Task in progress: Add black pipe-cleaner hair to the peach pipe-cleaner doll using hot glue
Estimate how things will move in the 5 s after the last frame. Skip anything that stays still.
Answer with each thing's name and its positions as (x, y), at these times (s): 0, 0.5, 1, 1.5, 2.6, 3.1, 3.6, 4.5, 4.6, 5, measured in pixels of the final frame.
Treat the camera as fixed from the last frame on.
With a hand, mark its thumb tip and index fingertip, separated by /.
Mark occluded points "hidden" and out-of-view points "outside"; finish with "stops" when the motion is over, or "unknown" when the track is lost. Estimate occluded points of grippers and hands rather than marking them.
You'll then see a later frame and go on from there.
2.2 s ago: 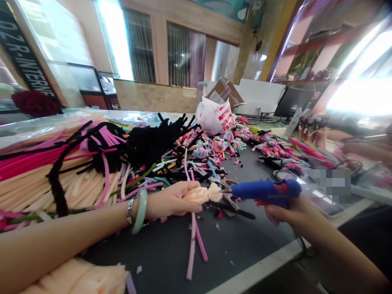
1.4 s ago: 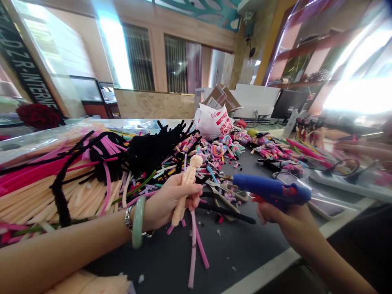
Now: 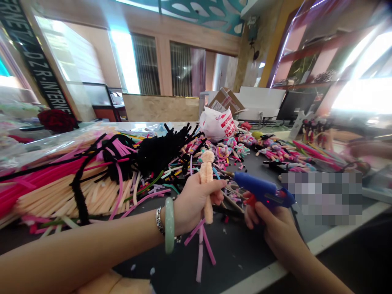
peach pipe-cleaner doll: (207, 179) (209, 181) (205, 180) (204, 179) (211, 181) (219, 188) (216, 174) (209, 172) (209, 173) (216, 184)
blue hot glue gun: (265, 192) (264, 192) (274, 185) (272, 187) (296, 181) (302, 185) (303, 191) (288, 191) (286, 190) (280, 192)
left hand: (230, 181)/(218, 183) (230, 187)/(222, 187) (227, 184)/(216, 184) (223, 184)/(218, 181) (218, 195)/(217, 180) (226, 196)/(220, 197) (221, 178)/(218, 184) (217, 180)/(209, 179) (217, 181)/(208, 180) (220, 192)/(210, 188)
right hand: (252, 200)/(247, 199) (254, 199)/(245, 201) (265, 191)/(257, 194) (263, 194)/(255, 196) (276, 190)/(271, 189) (282, 195)/(276, 192) (278, 201)/(277, 198) (268, 200)/(266, 198) (268, 201)/(266, 198) (263, 202)/(265, 201)

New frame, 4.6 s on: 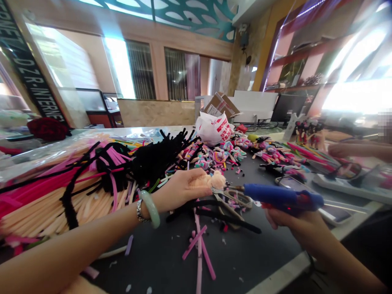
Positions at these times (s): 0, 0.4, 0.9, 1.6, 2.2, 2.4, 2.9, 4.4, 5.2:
peach pipe-cleaner doll: (206, 181) (214, 193) (217, 188) (218, 184) (219, 185) (219, 185) (217, 184) (212, 188) (214, 196)
blue hot glue gun: (284, 198) (278, 199) (274, 193) (271, 191) (272, 192) (270, 192) (269, 194) (280, 186) (279, 195)
left hand: (214, 190)/(206, 189) (218, 201)/(208, 197) (214, 194)/(204, 190) (211, 188)/(208, 183) (211, 188)/(208, 184) (211, 188)/(207, 184) (211, 190)/(201, 187) (211, 195)/(202, 192) (215, 207)/(204, 196)
right hand: (266, 209)/(265, 206) (262, 210)/(263, 208) (262, 204)/(260, 207) (258, 203)/(263, 216) (259, 204)/(260, 211) (257, 205)/(258, 211) (257, 206)/(258, 211) (270, 197)/(261, 198) (273, 210)/(267, 218)

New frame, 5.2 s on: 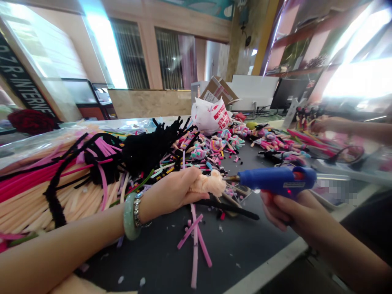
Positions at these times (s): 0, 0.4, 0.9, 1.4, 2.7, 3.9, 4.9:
peach pipe-cleaner doll: (208, 184) (209, 185) (208, 184) (207, 183) (207, 187) (207, 191) (207, 196)
blue hot glue gun: (279, 180) (277, 181) (276, 182) (276, 183) (277, 183) (277, 185) (274, 188)
left hand: (209, 195)/(198, 184) (209, 197)/(199, 185) (208, 196)/(197, 185) (207, 194)/(197, 184) (209, 199)/(198, 188) (207, 203)/(198, 190) (207, 211)/(196, 195)
right hand: (271, 196)/(265, 204) (273, 197)/(266, 207) (273, 197)/(265, 207) (271, 198)/(265, 209) (273, 198)/(271, 213) (273, 201)/(267, 210) (276, 206)/(270, 217)

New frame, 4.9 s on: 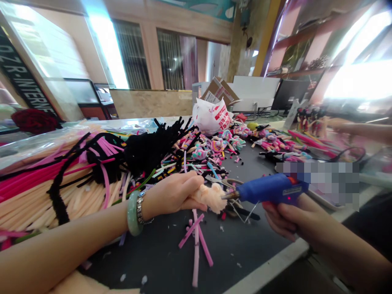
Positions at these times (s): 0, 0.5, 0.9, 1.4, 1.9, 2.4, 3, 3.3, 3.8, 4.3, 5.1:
blue hot glue gun: (275, 189) (274, 190) (272, 193) (272, 189) (270, 192) (269, 193) (276, 187) (274, 186) (270, 186) (268, 186) (265, 188)
left hand: (209, 210)/(198, 195) (209, 212)/(202, 194) (208, 213)/(202, 193) (208, 214)/(203, 195) (209, 215)/(203, 195) (209, 211)/(199, 195) (213, 209)/(202, 195) (212, 210)/(203, 196) (209, 200)/(209, 189) (207, 195)/(210, 193) (207, 206)/(201, 197)
right hand: (277, 206)/(271, 217) (277, 206)/(271, 217) (278, 211)/(276, 224) (276, 206)/(271, 219) (272, 207)/(268, 219) (273, 206)/(265, 218) (278, 202)/(272, 213) (272, 200)/(267, 212) (271, 199)/(266, 210) (267, 198)/(262, 208) (263, 200)/(258, 209)

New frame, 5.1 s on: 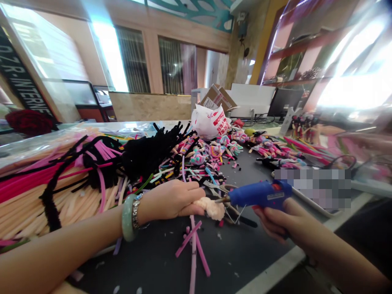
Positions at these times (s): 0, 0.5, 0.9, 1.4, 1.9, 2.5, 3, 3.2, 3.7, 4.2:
peach pipe-cleaner doll: (208, 207) (207, 209) (204, 204) (203, 203) (202, 194) (204, 199) (206, 201) (206, 201) (205, 197) (209, 193)
left hand: (205, 213)/(199, 204) (204, 217)/(197, 204) (201, 209)/(194, 201) (200, 211)/(198, 198) (201, 212)/(198, 192) (205, 216)/(201, 197) (206, 211)/(202, 200) (206, 210)/(203, 201) (209, 208)/(204, 196) (213, 209)/(207, 197)
right hand: (261, 207)/(256, 217) (259, 212)/(257, 221) (256, 212)/(256, 221) (267, 205)/(265, 218) (257, 210)/(257, 224) (258, 209)/(262, 226) (258, 210)/(262, 227) (258, 210)/(260, 225) (259, 210)/(262, 225) (266, 209)/(261, 221)

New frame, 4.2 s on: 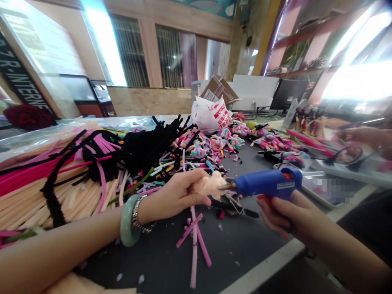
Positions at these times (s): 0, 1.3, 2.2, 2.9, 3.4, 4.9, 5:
peach pipe-cleaner doll: (209, 185) (213, 188) (214, 192) stops
blue hot glue gun: (269, 184) (279, 181) (289, 182) (291, 185) (286, 186) (281, 183) (281, 182)
left hand: (213, 200)/(208, 189) (215, 197)/(215, 197) (216, 200)/(218, 194) (216, 201)/(219, 190) (216, 199)/(217, 191) (215, 202)/(212, 188) (215, 202)/(213, 188)
right hand: (268, 199)/(263, 211) (275, 195)/(267, 207) (275, 198)/(275, 205) (278, 202)/(284, 213) (273, 203)/(275, 208) (269, 199)/(271, 202) (270, 199)/(273, 202)

